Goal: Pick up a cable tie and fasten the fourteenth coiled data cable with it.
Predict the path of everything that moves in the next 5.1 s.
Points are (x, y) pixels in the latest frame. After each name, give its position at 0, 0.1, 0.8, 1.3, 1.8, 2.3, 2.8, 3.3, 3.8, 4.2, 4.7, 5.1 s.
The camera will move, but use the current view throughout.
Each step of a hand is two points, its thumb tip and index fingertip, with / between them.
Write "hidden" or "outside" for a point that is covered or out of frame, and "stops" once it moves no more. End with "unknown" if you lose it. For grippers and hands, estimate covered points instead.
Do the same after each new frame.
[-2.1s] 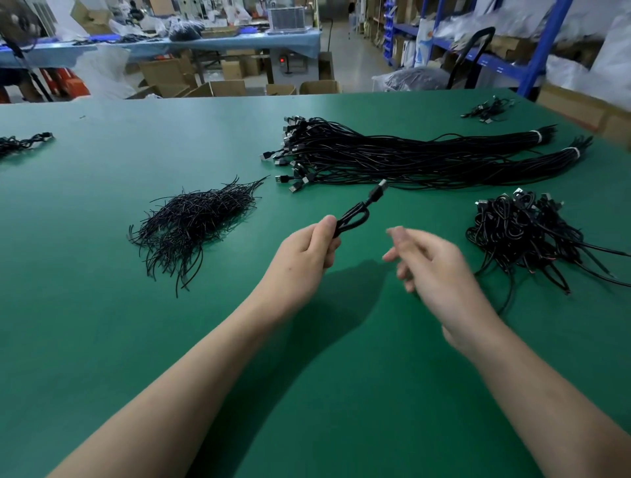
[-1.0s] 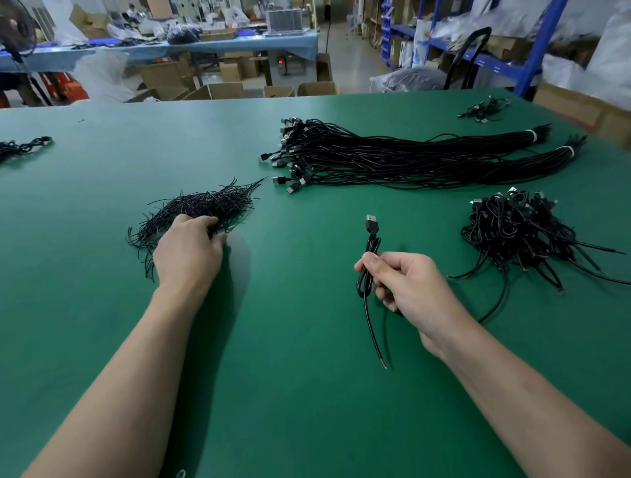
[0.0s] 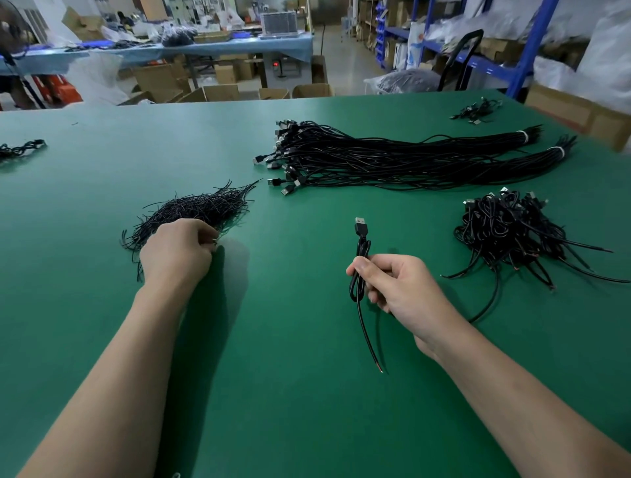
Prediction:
black USB data cable: (360, 272) (359, 272) (360, 271) (360, 271) (359, 271) (354, 267) (366, 262) (360, 260) (350, 263) (338, 259) (338, 256) (338, 265)
black twist tie: hidden hidden hidden hidden (242, 210) (348, 254) (351, 256) (355, 257) (358, 259) (348, 246) (349, 242) (349, 258)
left hand: (205, 242)/(216, 232) (198, 244)/(213, 235) (217, 219)/(217, 208) (233, 234)/(235, 224) (233, 216)/(243, 209) (340, 254)/(345, 255) (352, 267)/(350, 242) (353, 269)/(357, 241) (351, 267)/(355, 245) (343, 257)/(345, 241) (343, 249)/(342, 234) (346, 260)/(347, 247)
right hand: (354, 256)/(345, 270) (354, 256)/(345, 271) (355, 256)/(346, 272) (354, 256)/(345, 271) (355, 256)/(345, 272) (353, 257)/(334, 260) (371, 244)/(351, 258) (356, 252)/(343, 258) (354, 258)/(357, 264) (351, 261)/(335, 263) (352, 253)/(362, 234) (353, 259)/(354, 261)

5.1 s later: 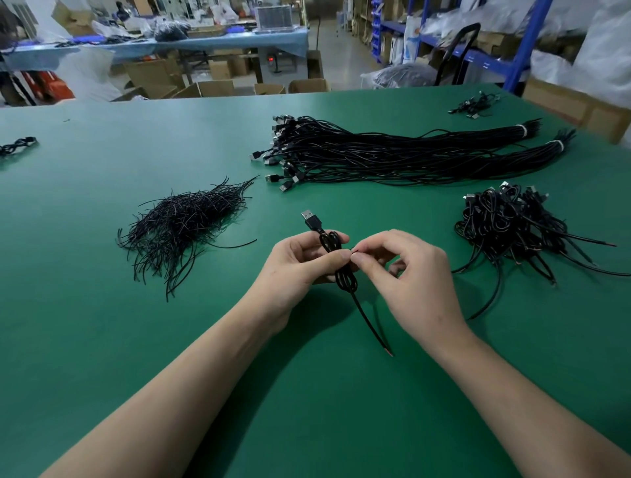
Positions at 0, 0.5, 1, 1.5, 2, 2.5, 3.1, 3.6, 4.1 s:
black USB data cable: (339, 262) (344, 272) (345, 282) (339, 279) (344, 281) (345, 282) (347, 282) (350, 261) (351, 253)
black twist tie: (351, 254) (354, 258) (356, 270) (352, 277) (354, 276) (356, 279) (356, 273) (362, 255) hidden
left hand: (348, 256)/(349, 243) (351, 263)/(361, 250) (352, 277)/(363, 261) (346, 273)/(350, 262) (349, 274)/(355, 260) (352, 275)/(357, 262) (352, 273)/(360, 251) (361, 261)/(362, 237) (358, 254)/(362, 240)
right hand: (354, 256)/(356, 257) (354, 263)/(353, 254) (353, 280)/(358, 280) (356, 280)/(350, 284) (357, 282)/(354, 285) (356, 286)/(356, 284) (357, 277)/(360, 285) (360, 256)/(363, 272) (361, 249)/(354, 275)

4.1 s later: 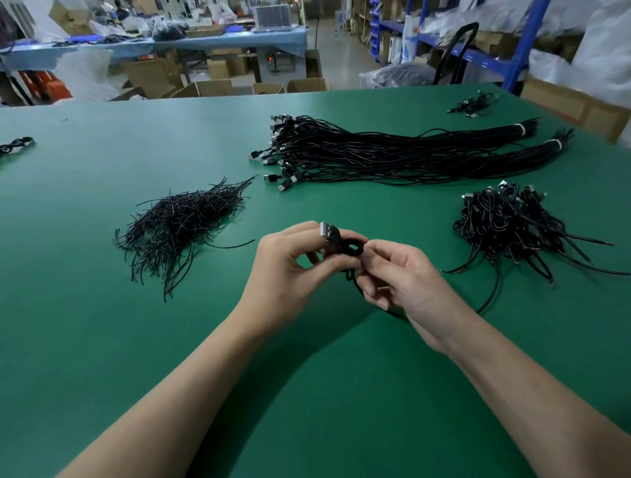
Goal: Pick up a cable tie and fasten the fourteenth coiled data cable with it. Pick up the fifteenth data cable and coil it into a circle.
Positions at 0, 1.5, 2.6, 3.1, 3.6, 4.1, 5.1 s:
black USB data cable: (349, 252) (374, 249) (361, 244) (353, 253) (373, 275) (447, 214) hidden
left hand: (356, 253)/(361, 239) (351, 250)/(366, 241) (332, 225)/(344, 250) (356, 254)/(358, 250) (344, 246)/(357, 250) (335, 216)/(345, 202) (309, 179)/(311, 180)
right hand: (360, 248)/(353, 274) (370, 250)/(372, 262) (371, 236)/(374, 264) (365, 244)/(370, 271) (361, 265)/(376, 281) (434, 202)/(448, 224) (350, 219)/(359, 195)

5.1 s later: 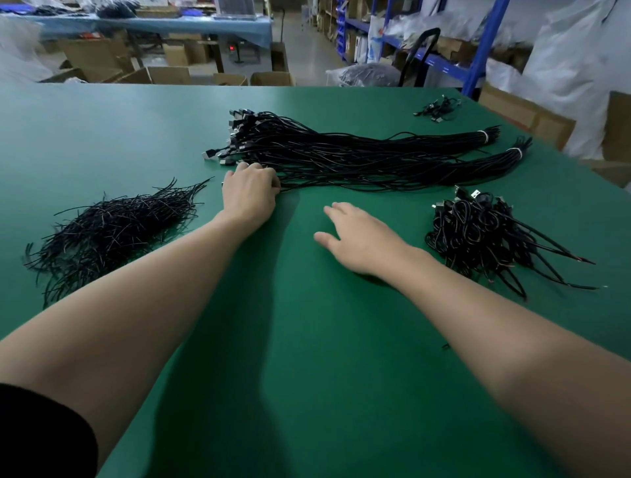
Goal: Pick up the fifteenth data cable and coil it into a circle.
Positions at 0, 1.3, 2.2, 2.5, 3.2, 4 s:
black USB data cable: hidden (298, 181) (328, 175) (314, 170) (186, 139) (295, 221)
left hand: (273, 184)/(274, 184) (237, 176)/(244, 193) (249, 175)/(259, 192) (218, 159)/(234, 176) (86, 175)/(110, 175) (284, 218)/(269, 221)
right hand: (317, 231)/(328, 203) (296, 193)/(300, 173) (333, 186)/(357, 163) (335, 183)/(357, 165) (335, 184)/(360, 166) (329, 190)/(350, 168)

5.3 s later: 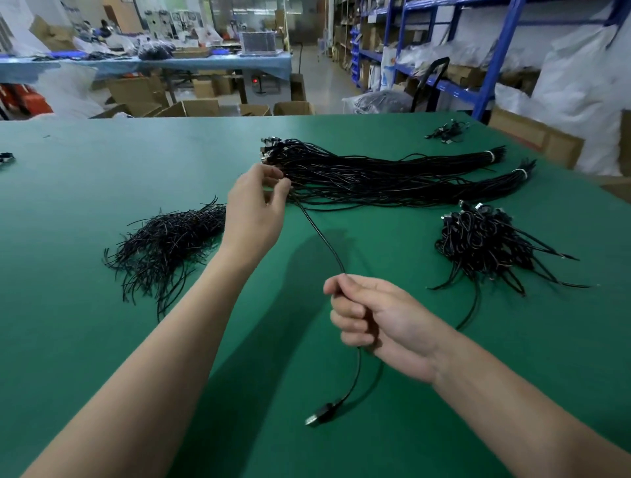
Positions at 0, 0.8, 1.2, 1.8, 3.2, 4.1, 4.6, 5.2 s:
black USB data cable: (341, 266) (348, 247) (351, 230) (354, 223) (367, 262) (363, 297) (344, 267) (340, 276)
left hand: (284, 183)/(282, 180) (328, 260)/(338, 263) (347, 246)/(343, 247) (351, 243)/(349, 246) (334, 265)/(356, 280) (336, 266)/(340, 266) (331, 244)/(335, 244) (330, 264)/(334, 263)
right hand: (336, 278)/(325, 293) (370, 236)/(351, 245) (352, 232)/(345, 256) (354, 221)/(353, 250) (359, 210)/(343, 232) (339, 267)/(330, 295) (341, 254)/(348, 257) (342, 273)/(357, 308)

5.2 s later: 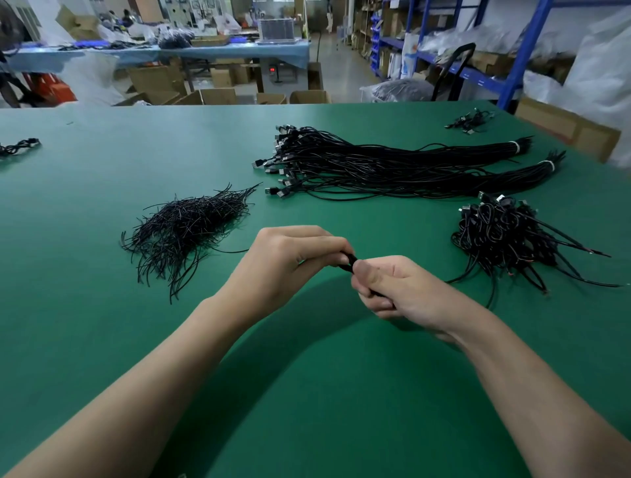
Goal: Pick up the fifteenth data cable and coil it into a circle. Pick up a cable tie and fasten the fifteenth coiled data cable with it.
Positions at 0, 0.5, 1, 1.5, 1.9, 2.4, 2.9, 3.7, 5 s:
black USB data cable: (352, 263) (351, 280) (344, 232) (364, 249) (353, 260) (342, 261) (338, 264) (331, 261) (330, 278)
black twist tie: (233, 252) (233, 252) (233, 252) (250, 248) (293, 235) (336, 258) (347, 257) (347, 257) (341, 271)
left hand: (342, 251)/(346, 251) (349, 270)/(340, 303) (338, 223)/(339, 259) (245, 244)/(244, 244) (285, 235)/(287, 242) (327, 255)/(333, 260) (335, 261)/(323, 246) (335, 255)/(339, 251) (335, 270)/(340, 280)
right hand: (354, 260)/(368, 296) (340, 292)/(368, 290) (339, 227)/(332, 245) (362, 244)/(349, 255) (350, 254)/(339, 268) (340, 258)/(328, 274) (337, 261)/(324, 271) (335, 261)/(322, 271) (341, 275)/(356, 273)

